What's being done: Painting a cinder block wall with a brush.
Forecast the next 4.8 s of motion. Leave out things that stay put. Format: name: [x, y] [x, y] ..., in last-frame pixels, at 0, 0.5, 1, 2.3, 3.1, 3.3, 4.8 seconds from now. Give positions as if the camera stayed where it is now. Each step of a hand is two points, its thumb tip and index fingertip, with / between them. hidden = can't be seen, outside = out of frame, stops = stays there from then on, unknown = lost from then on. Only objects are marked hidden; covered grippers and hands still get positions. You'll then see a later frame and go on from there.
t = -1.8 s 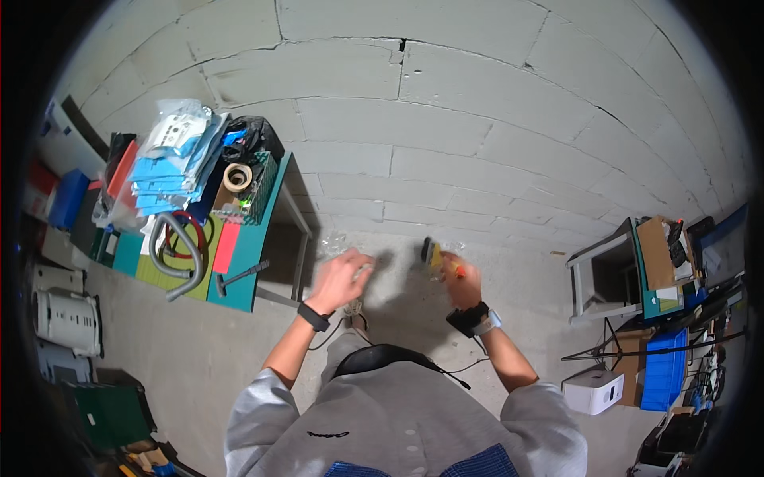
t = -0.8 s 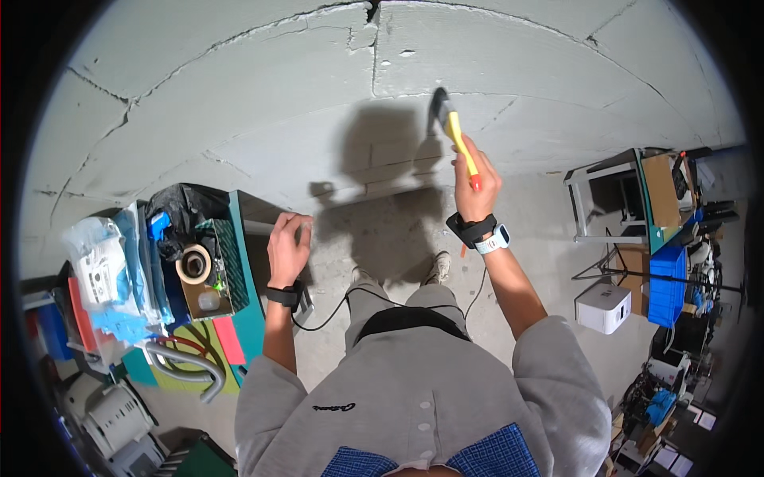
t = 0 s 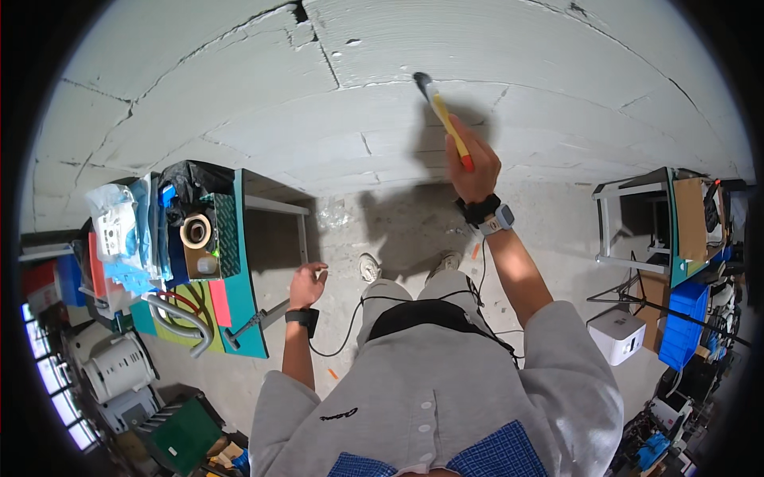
yellow-handled paintbrush: [443, 117] [502, 125] [503, 120] [233, 160] [338, 133] [468, 129] [373, 130]
left hand: [324, 269]/[323, 262] [334, 295]/[334, 292] [332, 298]/[332, 297] [320, 285]/[322, 283] [363, 311]/[354, 313] [379, 317]/[373, 321] [359, 291]/[352, 279]
right hand: [450, 135]/[454, 115] [495, 141]/[503, 122] [491, 139]/[501, 119] [243, 172]/[232, 154] [357, 153]/[350, 133] [461, 147]/[468, 126] [364, 150]/[369, 129]

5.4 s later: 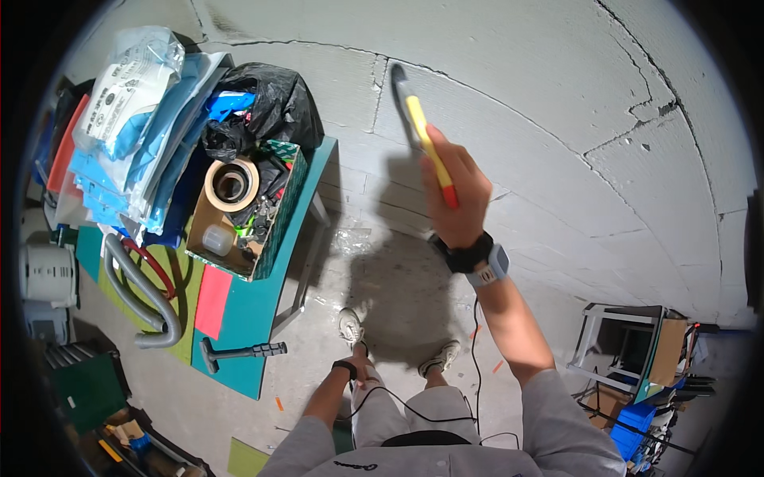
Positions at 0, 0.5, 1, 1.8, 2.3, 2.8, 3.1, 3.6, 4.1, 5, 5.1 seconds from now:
yellow-handled paintbrush: [421, 129] [552, 193] [624, 253] [603, 286] [629, 248] [568, 207] [508, 182] [498, 166] [402, 127] [605, 231] [611, 236]
left hand: [357, 388]/[370, 371] [359, 381]/[358, 371] [371, 348]/[368, 338] [588, 295]/[607, 284] [629, 255]/[629, 253] [565, 215]/[571, 213] [508, 197]/[515, 191] [489, 175]/[504, 168] [423, 137]/[423, 133] [607, 239]/[606, 232] [613, 244]/[611, 237]
right hand: [420, 156]/[429, 123] [548, 218]/[564, 200] [614, 263]/[626, 254] [593, 312]/[611, 294] [586, 370]/[587, 364] [553, 404]/[552, 399] [541, 421]/[541, 417] [555, 442]/[554, 437] [568, 413]/[565, 408] [547, 418]/[542, 417] [553, 402]/[548, 400]

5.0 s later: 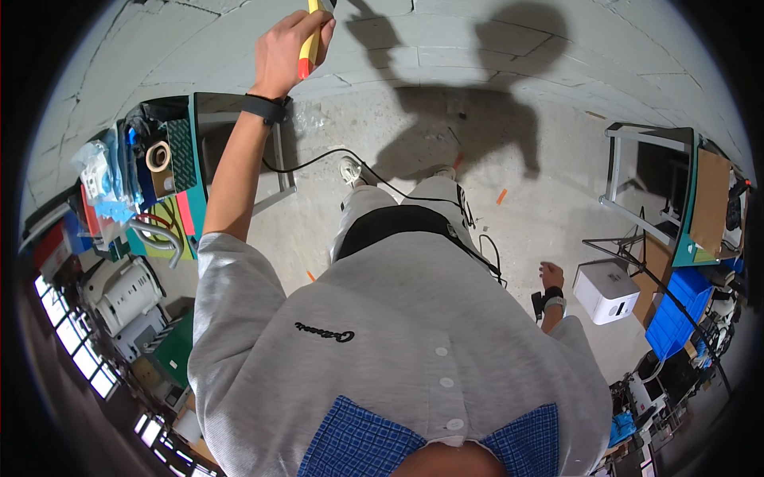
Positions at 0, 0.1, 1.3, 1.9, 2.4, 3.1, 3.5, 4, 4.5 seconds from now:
yellow-handled paintbrush: [315, 19] [328, 16] [397, 16] [361, 12] [292, 30] [192, 79] [178, 90] [270, 63] [391, 13]
left hand: [333, 21]/[329, 16] [346, 18]/[342, 14] [398, 23]/[398, 17] [370, 19]/[369, 14] [294, 39]/[293, 34] [197, 83]/[194, 77] [184, 89]/[181, 87] [278, 70]/[278, 63] [391, 23]/[395, 15]
right hand: [544, 261]/[540, 259] [545, 239]/[540, 237] [543, 232]/[539, 230] [541, 244]/[537, 242] [531, 251]/[526, 248] [513, 260]/[510, 255] [518, 254]/[513, 250] [521, 252]/[518, 249] [537, 290]/[533, 286]

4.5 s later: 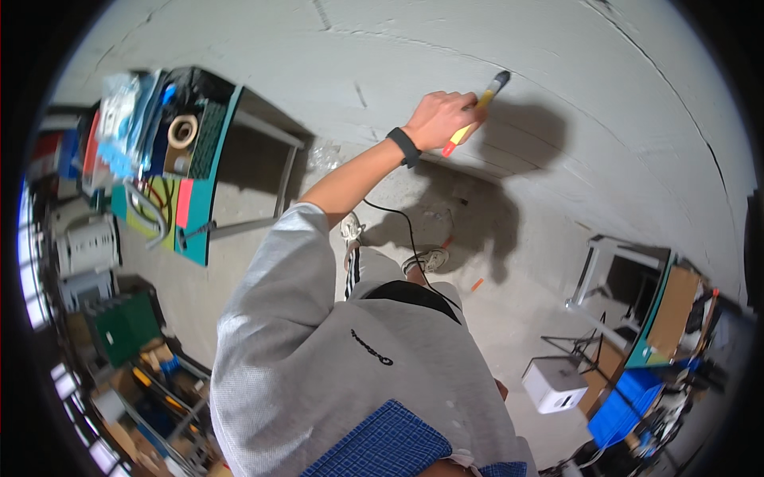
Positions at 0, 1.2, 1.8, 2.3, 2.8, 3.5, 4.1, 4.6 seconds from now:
yellow-handled paintbrush: [477, 109] [382, 76] [296, 70] [279, 65] [258, 70] [447, 99] [369, 83] [378, 87]
left hand: [473, 117]/[480, 112] [387, 98]/[387, 83] [298, 76]/[300, 69] [283, 72]/[282, 67] [271, 64]/[271, 64] [451, 106]/[451, 104] [375, 89]/[378, 84] [376, 96]/[378, 91]
right hand: [491, 378]/[487, 375] [513, 351]/[510, 346] [481, 352]/[479, 346] [472, 356]/[469, 350] [479, 354]/[476, 350] [475, 377]/[471, 373] [486, 364]/[483, 358] [487, 355]/[484, 350]

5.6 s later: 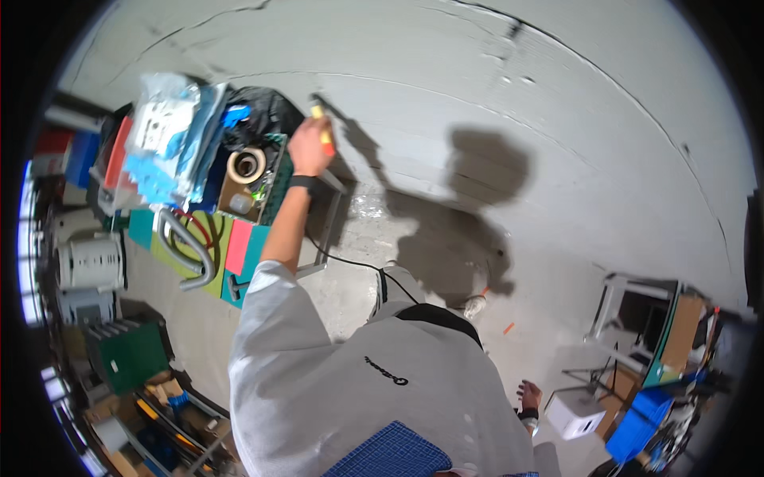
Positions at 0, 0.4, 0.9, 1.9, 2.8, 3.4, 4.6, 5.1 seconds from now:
yellow-handled paintbrush: [320, 119] [513, 192] [539, 186] [429, 148] [338, 128] [489, 229] [572, 202] [573, 208]
left hand: [335, 125]/[334, 119] [510, 200]/[513, 197] [537, 192]/[537, 190] [432, 155]/[433, 151] [343, 134]/[345, 130] [484, 232]/[496, 224] [382, 308]/[362, 309] [380, 316]/[365, 318]
right hand: [526, 383]/[523, 380] [520, 390]/[518, 386] [521, 411]/[517, 408] [547, 384]/[542, 382] [536, 377]/[532, 374] [518, 299]/[552, 269] [563, 214]/[579, 198] [560, 216]/[572, 201]

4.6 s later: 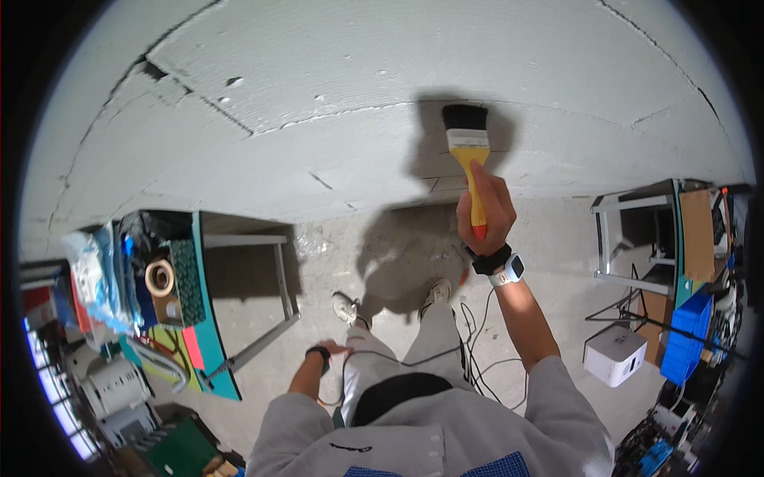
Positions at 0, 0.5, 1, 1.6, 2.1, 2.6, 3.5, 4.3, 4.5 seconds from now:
yellow-handled paintbrush: [472, 167] [479, 173] [459, 189] [451, 184] [441, 190] [442, 199] [429, 190] [427, 166] [406, 188]
left hand: [351, 346]/[336, 352] [353, 354]/[343, 359] [356, 362]/[349, 357] [360, 363]/[349, 362] stops
right hand: [468, 189]/[477, 157] [468, 192]/[472, 165] [457, 204]/[459, 182] [454, 205]/[454, 180] [447, 207]/[446, 183] [450, 213]/[451, 192] [437, 205]/[435, 182] [424, 195]/[421, 163] [414, 206]/[409, 178]

